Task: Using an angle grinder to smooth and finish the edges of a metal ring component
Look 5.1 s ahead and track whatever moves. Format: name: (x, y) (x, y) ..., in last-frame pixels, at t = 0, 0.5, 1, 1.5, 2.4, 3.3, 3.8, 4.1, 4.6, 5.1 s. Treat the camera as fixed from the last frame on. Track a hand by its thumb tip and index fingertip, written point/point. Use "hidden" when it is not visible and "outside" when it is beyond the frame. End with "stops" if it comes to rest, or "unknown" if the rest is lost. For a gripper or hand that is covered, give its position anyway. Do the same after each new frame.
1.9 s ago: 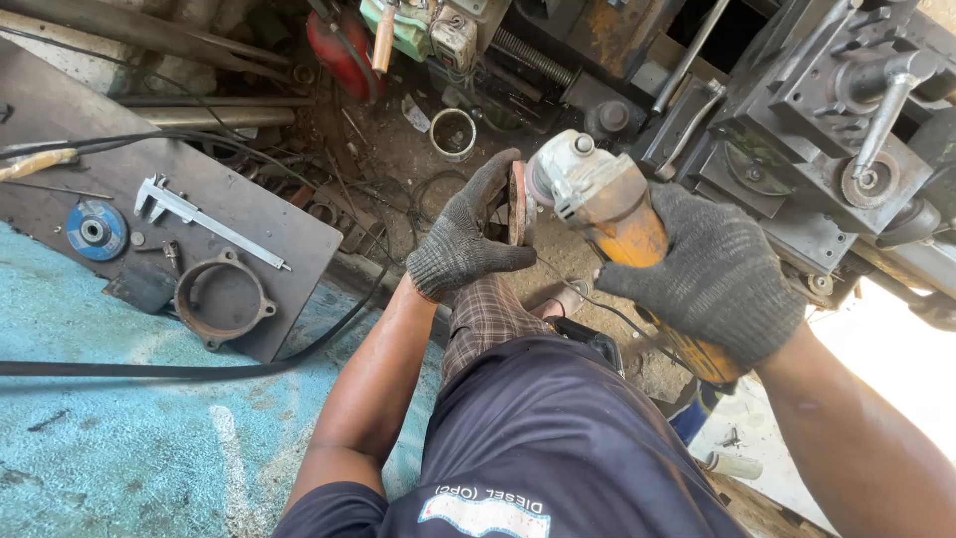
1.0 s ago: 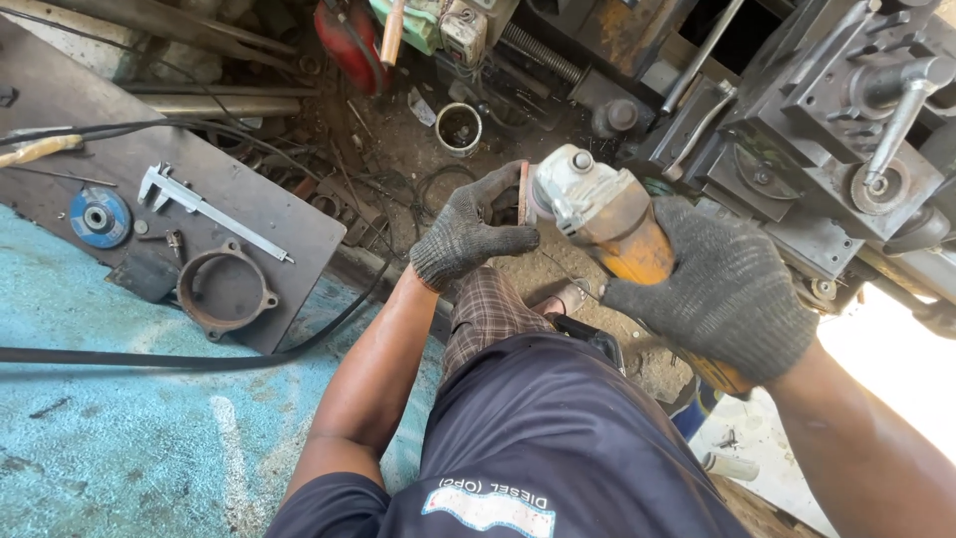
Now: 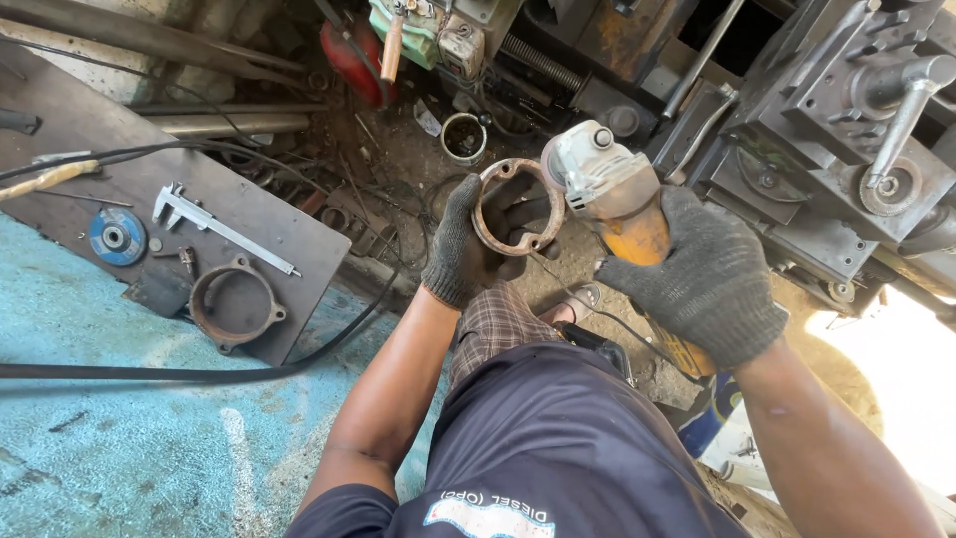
yellow angle grinder: (635, 232) (604, 224) (572, 218) (526, 180) (516, 220) (494, 230) (491, 227) (526, 197) (515, 211) (490, 216)
metal ring with two bolt holes: (518, 208) (521, 212) (508, 204) (463, 182) (423, 224) (438, 231) (440, 227) (414, 227) (425, 214) (429, 222)
left hand: (473, 178)/(538, 179) (485, 179)/(547, 182) (468, 168)/(531, 166) (401, 158)/(477, 150) (361, 226)/(394, 189) (379, 207)/(416, 181) (384, 203)/(421, 178) (344, 235)/(384, 184) (364, 214)/(409, 183) (370, 210)/(408, 181)
right hand: (593, 266)/(652, 225) (563, 244)/(628, 197) (541, 250)/(590, 185) (489, 219)/(551, 159) (489, 263)/(524, 196) (471, 266)/(505, 207) (471, 267)/(507, 205) (498, 231)/(539, 176) (492, 248)/(527, 191) (462, 259)/(501, 191)

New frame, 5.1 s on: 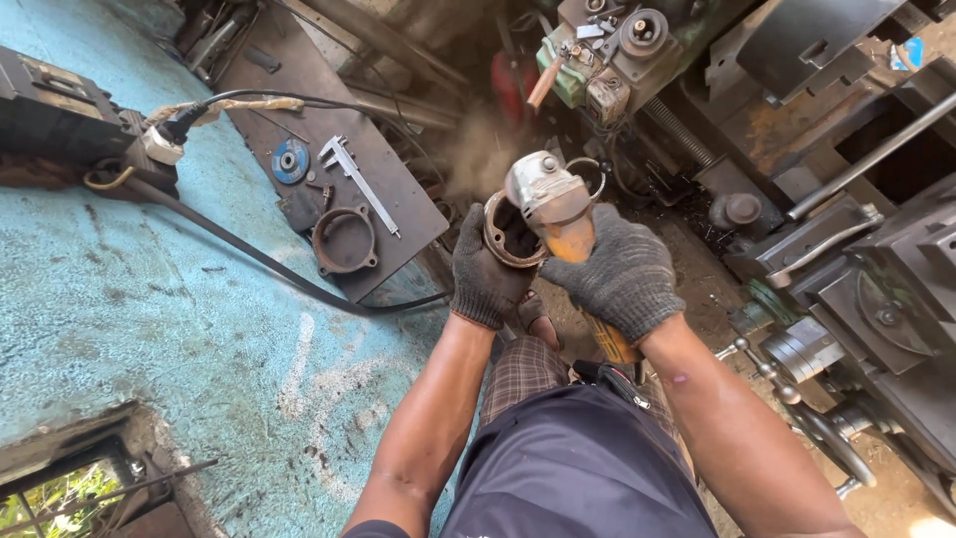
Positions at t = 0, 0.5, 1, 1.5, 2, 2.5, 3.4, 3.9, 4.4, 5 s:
yellow angle grinder: (571, 239) (559, 242) (637, 250) (723, 273) (775, 288) (749, 258) (763, 269) (785, 293) (755, 273) (750, 253)
metal ring with two bolt holes: (518, 230) (515, 234) (545, 208) (651, 219) (702, 232) (713, 212) (712, 202) (698, 185) stops
left hand: (475, 203)/(515, 190) (476, 210)/(509, 197) (498, 185)/(538, 168) (618, 180)/(662, 176) (673, 184)/(720, 192) (717, 156)/(749, 176) (705, 147)/(744, 168) (678, 143)/(718, 147) (689, 135)/(726, 148) (691, 138)/(728, 158)
right hand: (532, 265)/(589, 224) (523, 271)/(579, 222) (601, 268)/(655, 244) (682, 284)/(741, 275) (739, 293)/(790, 294) (710, 255)/(768, 279) (720, 259)/(780, 279) (744, 274)/(795, 304) (718, 262)/(768, 286) (710, 240)/(766, 261)

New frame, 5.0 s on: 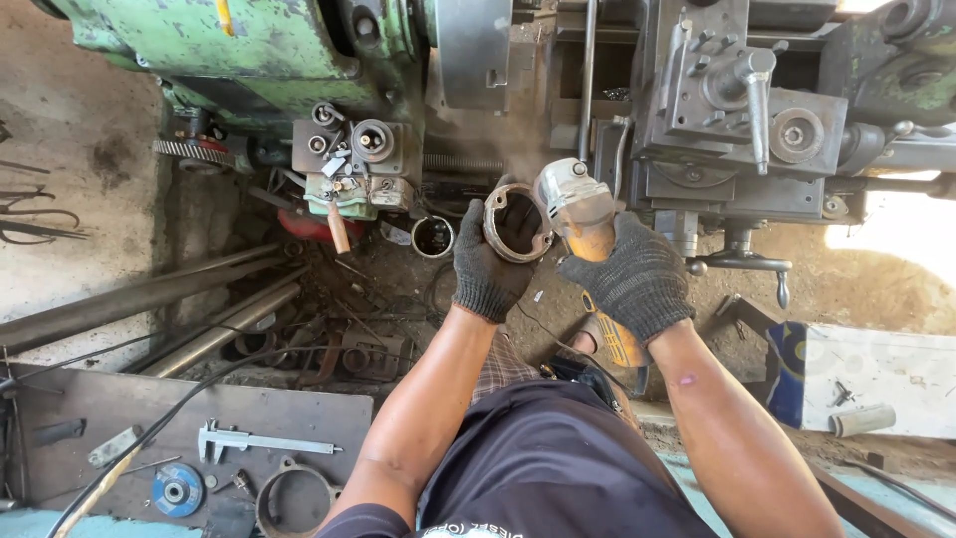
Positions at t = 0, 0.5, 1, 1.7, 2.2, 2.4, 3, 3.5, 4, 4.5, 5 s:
yellow angle grinder: (590, 244) (573, 238) (560, 243) (603, 218) (596, 246) (591, 254) (584, 250) (569, 244) (561, 241) (556, 245) (584, 250)
metal ring with two bolt holes: (518, 223) (518, 228) (514, 227) (487, 219) (503, 220) (507, 223) (506, 225) (511, 229) (512, 233) (511, 235) (492, 225)
left hand: (476, 196)/(512, 187) (481, 195)/(516, 184) (479, 197)/(505, 191) (441, 199)/(476, 180) (456, 196)/(482, 177) (461, 200)/(495, 181) (464, 203)/(495, 184) (471, 201)/(506, 192) (472, 204)/(504, 196) (472, 203)/(505, 195) (448, 204)/(482, 181)
right hand: (559, 262)/(605, 237) (542, 264)/(592, 236) (530, 270)/(580, 238) (567, 242)/(620, 217) (563, 271)/(615, 245) (565, 274)/(609, 250) (557, 270)/(601, 244) (537, 268)/(584, 238) (532, 265)/(579, 239) (524, 271)/(572, 241) (556, 273)/(603, 244)

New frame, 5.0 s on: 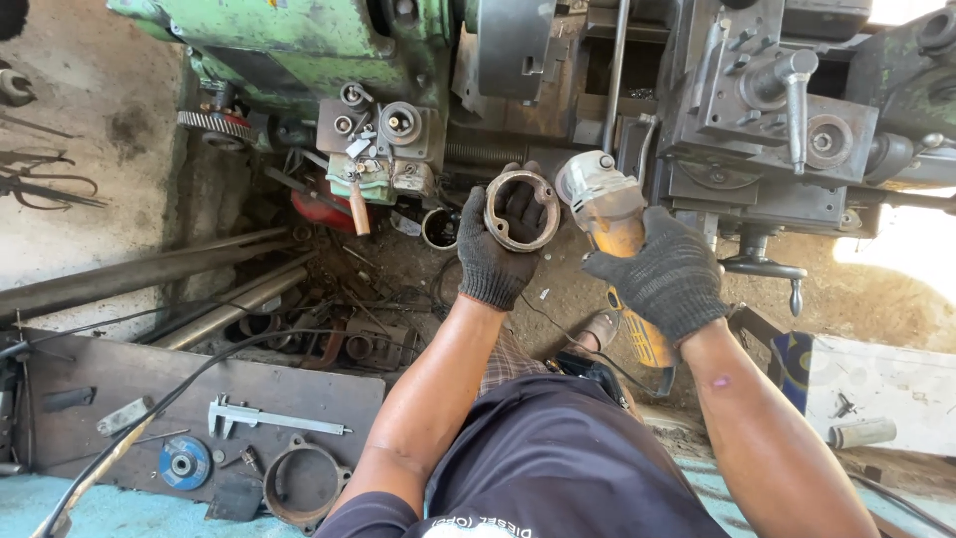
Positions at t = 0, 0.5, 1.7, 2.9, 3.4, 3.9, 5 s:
yellow angle grinder: (617, 239) (613, 240) (617, 229) (641, 250) (650, 252) (674, 247) (623, 261)
metal ring with two bolt holes: (521, 211) (528, 213) (528, 226) (507, 230) (515, 269) (529, 226) (477, 228)
left hand: (479, 187)/(515, 167) (481, 190)/(517, 177) (479, 192)/(527, 180) (475, 183)/(488, 209) (506, 303)/(531, 260) (572, 215)/(536, 195) (478, 201)/(510, 209)
right hand: (588, 260)/(635, 235) (575, 258)/(626, 228) (586, 253)/(632, 222) (616, 268)/(654, 242) (620, 274)/(666, 248) (621, 275)/(650, 230) (606, 282)/(633, 253)

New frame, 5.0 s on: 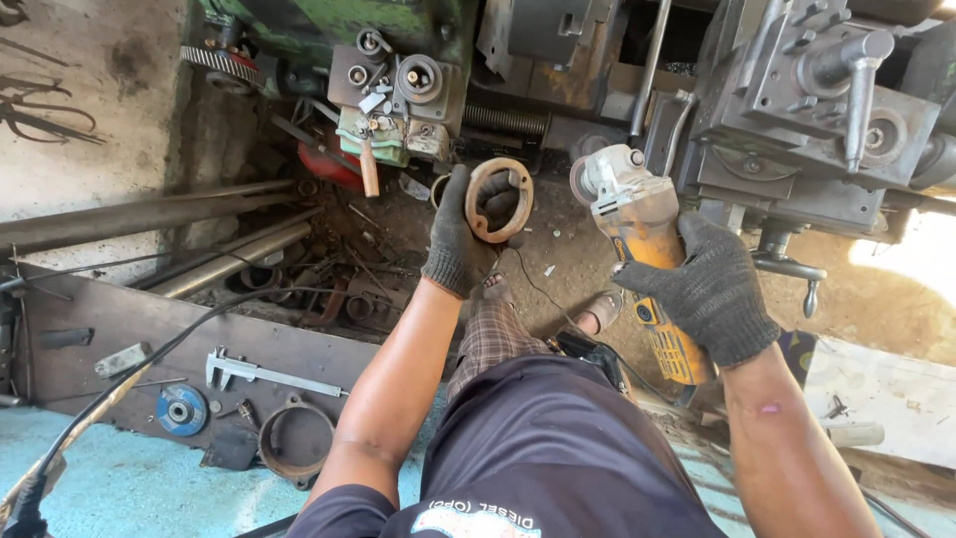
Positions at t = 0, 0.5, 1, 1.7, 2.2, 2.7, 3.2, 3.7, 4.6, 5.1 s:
yellow angle grinder: (651, 250) (651, 254) (607, 269) (619, 259) (615, 263) (620, 259) (604, 251) (606, 252) (634, 240) (614, 246)
metal ring with two bolt holes: (499, 200) (506, 218) (495, 224) (489, 218) (494, 219) (494, 219) (502, 221) (501, 220) (455, 222) (503, 219)
left hand: (503, 171)/(536, 183) (485, 178)/(483, 198) (456, 181)/(479, 203) (429, 181)/(474, 187) (466, 193)/(476, 195) (511, 229)/(504, 203) (517, 228)/(503, 210) (513, 226)/(499, 208) (469, 188)/(484, 182) (522, 261)/(504, 174)
right hand: (631, 270)/(663, 242) (624, 271)/(660, 244) (577, 288)/(627, 237) (583, 284)/(635, 232) (583, 288)/(635, 236) (588, 284)/(631, 247) (568, 281)/(599, 251) (571, 271)/(604, 243) (606, 269)/(648, 249) (583, 271)/(620, 243)

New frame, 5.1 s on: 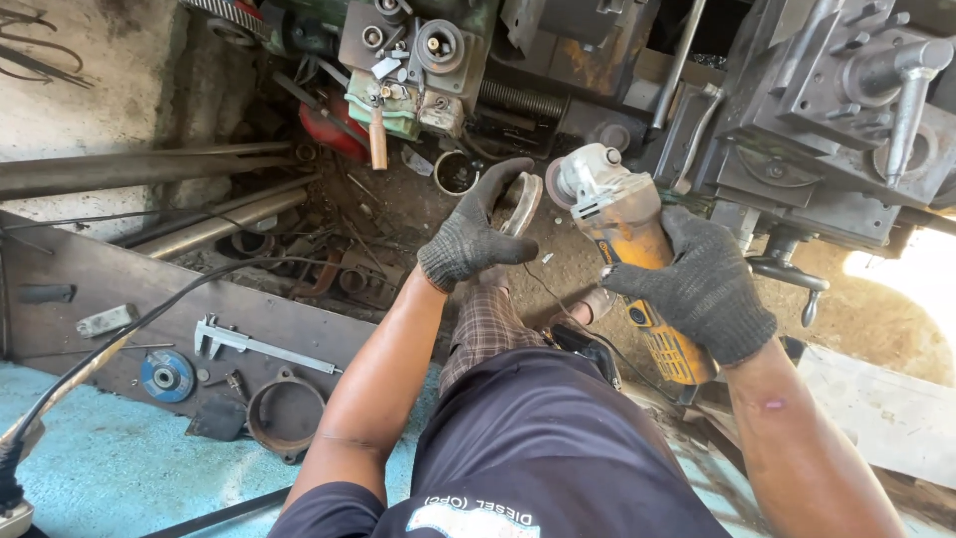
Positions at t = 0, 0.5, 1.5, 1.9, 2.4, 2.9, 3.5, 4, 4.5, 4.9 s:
yellow angle grinder: (636, 247) (630, 250) (625, 258) (622, 261) (617, 267) (618, 265) (614, 275) (625, 261) (630, 263) (620, 271)
metal ring with two bolt holes: (520, 208) (520, 214) (515, 218) (513, 220) (509, 223) (510, 222) (510, 222) (517, 229) stops
left hand: (536, 253)/(524, 160) (533, 260)/(535, 178) (526, 264)/(532, 182) (521, 263)/(529, 188) (521, 264)/(532, 189) (521, 267)/(536, 191) (529, 257)/(534, 195) (528, 274)/(545, 195) (520, 278)/(542, 194) (522, 275)/(539, 204)
right hand: (603, 270)/(641, 243) (599, 273)/(633, 240) (587, 279)/(621, 239) (586, 284)/(620, 244) (586, 298)/(624, 253) (589, 294)/(625, 254) (578, 307)/(621, 264) (592, 288)/(627, 253) (604, 292)/(636, 255) (590, 304)/(629, 260)

